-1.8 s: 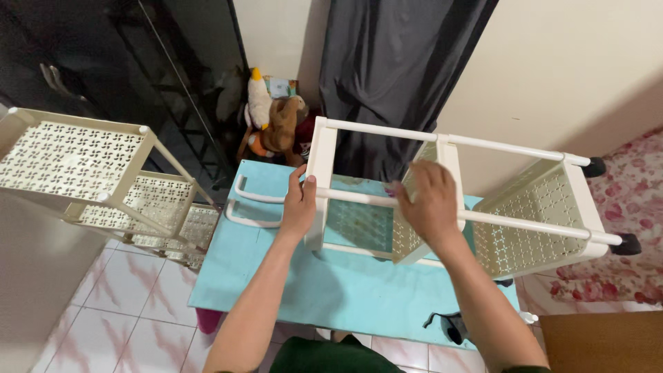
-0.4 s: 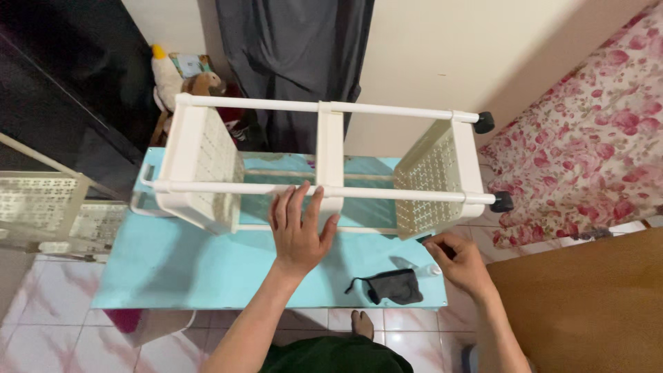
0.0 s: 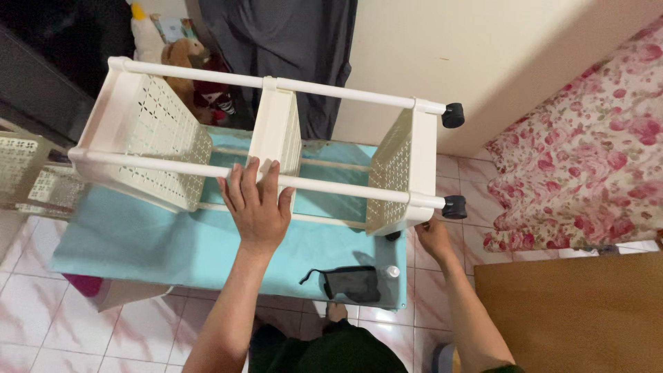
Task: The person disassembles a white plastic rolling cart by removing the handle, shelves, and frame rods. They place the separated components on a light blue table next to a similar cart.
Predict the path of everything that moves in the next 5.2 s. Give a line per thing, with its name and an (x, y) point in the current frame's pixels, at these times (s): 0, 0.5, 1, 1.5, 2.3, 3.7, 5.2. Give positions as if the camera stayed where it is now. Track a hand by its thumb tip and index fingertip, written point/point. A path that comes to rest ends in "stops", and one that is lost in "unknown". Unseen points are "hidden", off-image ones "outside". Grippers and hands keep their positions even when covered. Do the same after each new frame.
white plastic rolling cart: (300, 155) (308, 151) (307, 152) (309, 156) (286, 170) (259, 159) (219, 153)
white perforated shelf tray: (147, 140) (147, 140) (147, 140) (147, 140) (151, 118) (175, 134) (181, 139)
white plastic rod: (171, 166) (181, 160) (183, 161) (185, 155) (191, 154) (199, 161) (157, 161)
left hand: (291, 188)/(274, 164) (289, 173)/(281, 167) (284, 170)/(280, 165) (293, 170)/(281, 155) (168, 161)/(146, 139) (87, 137)/(117, 147) (111, 186)/(122, 174)
right hand: (415, 222)/(417, 219) (394, 176)/(394, 172) (390, 173)/(390, 170) (396, 185)/(396, 182) (432, 171)/(437, 153) (126, 161)/(135, 151) (117, 165)/(106, 151)

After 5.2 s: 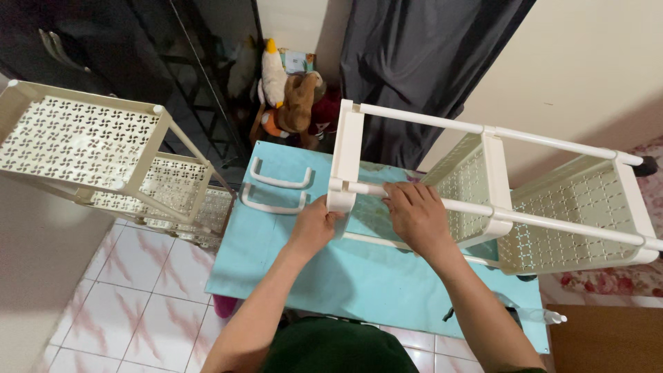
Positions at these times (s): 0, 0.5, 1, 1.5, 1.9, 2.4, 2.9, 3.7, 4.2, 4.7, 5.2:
left hand: (331, 211)/(338, 200) (340, 216)/(335, 203) (340, 216)/(338, 211) (337, 219)/(339, 205) (349, 214)/(340, 195) (343, 194)/(340, 172) (339, 241)/(335, 217) (333, 241)/(334, 232) (334, 240)/(334, 232) (329, 241)/(331, 234) (318, 235)/(320, 230)
right hand: (386, 199)/(386, 187) (368, 196)/(368, 191) (355, 192)/(353, 188) (358, 201)/(355, 195) (371, 224)/(372, 221) (363, 204)/(363, 177) (358, 243)/(359, 233) (356, 243)/(345, 232) (352, 243)/(342, 231) (351, 243)/(342, 229) (345, 240)/(344, 217)

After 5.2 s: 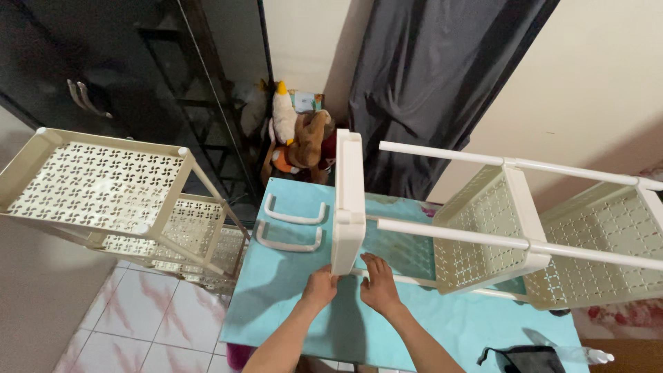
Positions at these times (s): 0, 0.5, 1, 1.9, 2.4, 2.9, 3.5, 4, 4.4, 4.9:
white plastic rolling cart: (518, 233) (520, 237) (520, 237) (520, 237) (520, 237) (520, 237) (556, 242) stops
white perforated shelf tray: (348, 202) (333, 193) (293, 271) (290, 311) (285, 310) (290, 312) stops
white plastic rod: (452, 234) (452, 234) (452, 234) (452, 234) (452, 234) (452, 234) (451, 234) (432, 229) (437, 232) (437, 234)
left hand: (336, 277)/(338, 271) (319, 278)/(323, 268) (261, 348)/(259, 324) (225, 359)/(225, 348) (219, 356)/(221, 347) (251, 361)/(256, 328) (526, 279)/(519, 253) (526, 254)/(510, 244) (533, 254)/(510, 248) (535, 252)/(506, 246)
right hand: (366, 281)/(363, 257) (320, 263)/(348, 243) (342, 324)/(360, 285) (354, 347)/(356, 341) (344, 353)/(350, 351) (374, 336)/(385, 315) (545, 221)/(546, 200) (533, 219)/(524, 200) stops

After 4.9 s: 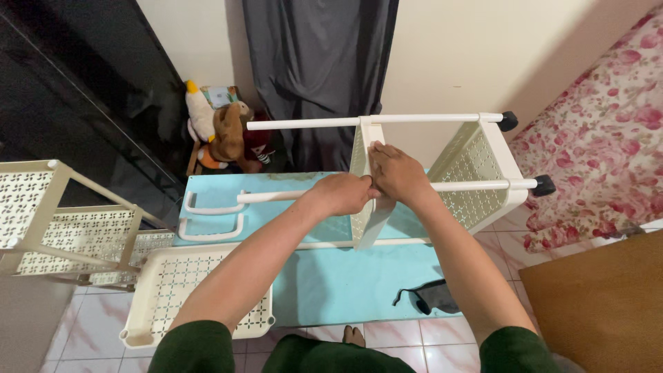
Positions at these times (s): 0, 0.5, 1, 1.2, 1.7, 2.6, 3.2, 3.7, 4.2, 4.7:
white plastic rod: (302, 195) (287, 203) (269, 241) (265, 254) (231, 267) (213, 260) (185, 251) stops
left hand: (376, 193)/(360, 193) (349, 204)/(349, 196) (319, 246)/(318, 232) (296, 257)/(292, 245) (197, 278)/(187, 266) (190, 269)/(174, 257) (257, 194)/(253, 171) (347, 132)/(344, 121) (353, 125)/(348, 127) (358, 125)/(351, 128)
right hand: (379, 163)/(372, 149) (379, 162)/(373, 152) (330, 250)/(327, 236) (327, 248)/(321, 240) (272, 267)/(276, 256) (244, 276)/(257, 254) (319, 174)/(317, 147) (370, 140)/(368, 116) (363, 136)/(366, 115) (361, 134)/(366, 115)

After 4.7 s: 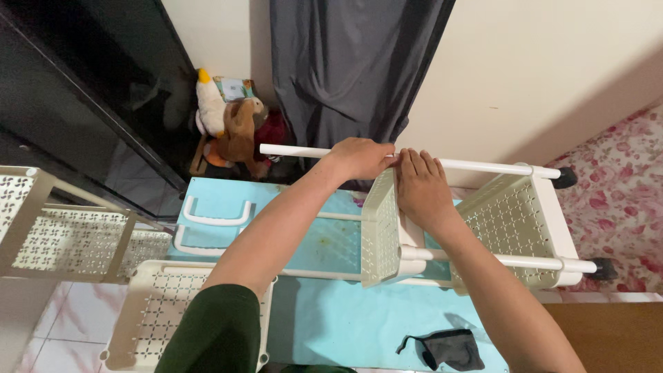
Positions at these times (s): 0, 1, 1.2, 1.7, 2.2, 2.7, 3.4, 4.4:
white plastic rod: (326, 153) (299, 215) (278, 234) (228, 289) (216, 288) (214, 283) stops
left hand: (395, 160)/(385, 160) (285, 185)/(280, 178) (237, 208)/(230, 197) (172, 282)/(173, 279) (172, 289)/(170, 278) (176, 290)/(165, 275) (310, 295)/(308, 279) (358, 280)/(361, 270)
right hand: (398, 172)/(406, 150) (372, 186)/(371, 160) (316, 239)/(315, 216) (277, 300)/(284, 289) (255, 303)/(266, 288) (248, 303)/(261, 284) (365, 300)/(382, 297) (369, 287)/(380, 272)

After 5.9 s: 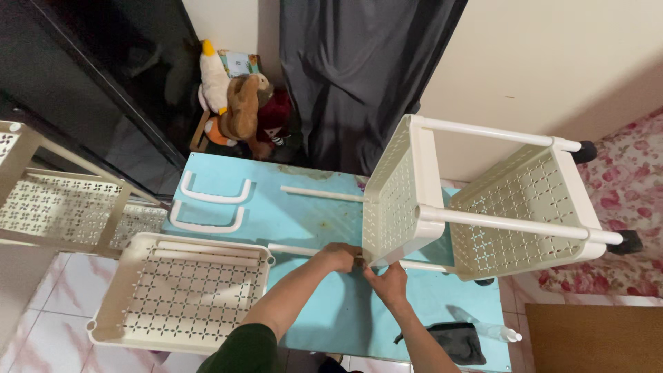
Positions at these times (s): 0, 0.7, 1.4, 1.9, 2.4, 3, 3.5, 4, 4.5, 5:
white plastic rolling cart: (466, 205) (467, 205) (457, 209) (457, 209) (457, 209) (457, 209) (457, 209) (457, 209) (451, 216) (459, 224)
white plastic rod: (314, 253) (313, 242) (314, 231) (226, 255) (210, 272) (211, 267) (192, 267) stops
left hand: (360, 263)/(362, 254) (365, 253)/(357, 250) (292, 196)/(290, 193) (168, 254)/(165, 247) (164, 273)/(159, 264) (171, 268)/(165, 257) (227, 251)/(223, 236) (335, 216)/(334, 206) (352, 202)/(356, 197) (361, 206)/(360, 199)
right hand: (364, 265)/(379, 253) (363, 264)/(380, 253) (345, 271)/(360, 263) (275, 273)/(283, 261) (237, 292)/(257, 274) (240, 286)/(260, 267) (312, 253)/(326, 238) (360, 229)/(362, 229) (357, 231)/(360, 226) (366, 226)/(367, 228)

